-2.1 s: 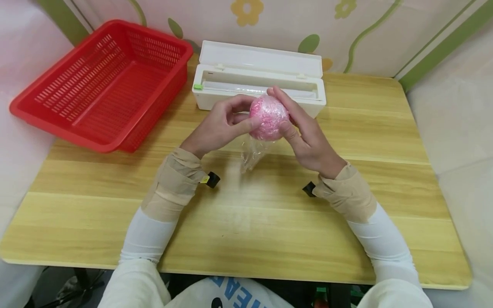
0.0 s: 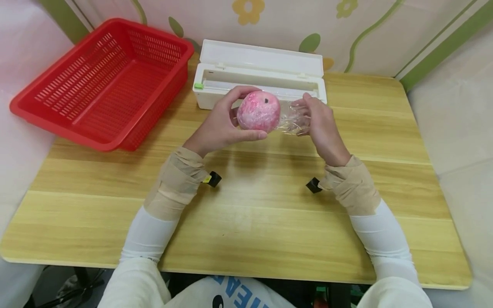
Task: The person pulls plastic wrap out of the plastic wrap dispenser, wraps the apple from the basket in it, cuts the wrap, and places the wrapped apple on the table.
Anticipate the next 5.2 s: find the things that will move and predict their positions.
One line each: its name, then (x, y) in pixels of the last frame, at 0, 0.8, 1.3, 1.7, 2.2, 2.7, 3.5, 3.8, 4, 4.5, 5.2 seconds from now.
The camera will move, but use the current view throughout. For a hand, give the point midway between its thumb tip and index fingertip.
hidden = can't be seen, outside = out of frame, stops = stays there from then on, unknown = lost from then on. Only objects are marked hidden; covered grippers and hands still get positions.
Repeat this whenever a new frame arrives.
pink apple in plastic wrap: hidden (266, 126) (266, 123) (268, 125) (269, 128) (269, 128) (266, 130) (268, 127) (268, 120) (259, 110) (255, 91)

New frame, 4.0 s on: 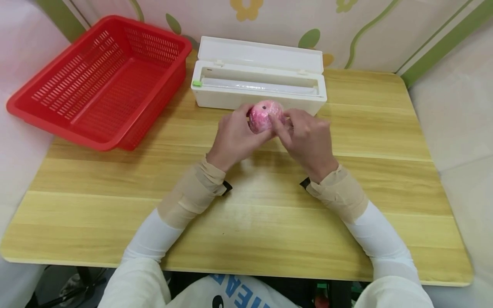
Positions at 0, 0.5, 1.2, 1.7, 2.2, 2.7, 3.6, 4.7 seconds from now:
pink apple in plastic wrap: (267, 118) (257, 107) (254, 89) (279, 122) (277, 116) (273, 117) (270, 138) (269, 111)
left hand: (268, 120) (260, 111) (253, 86) (280, 122) (277, 116) (273, 107) (266, 116) (266, 104)
right hand: (279, 119) (266, 115) (287, 97) (287, 95) (284, 94) (277, 97) (260, 134) (273, 108)

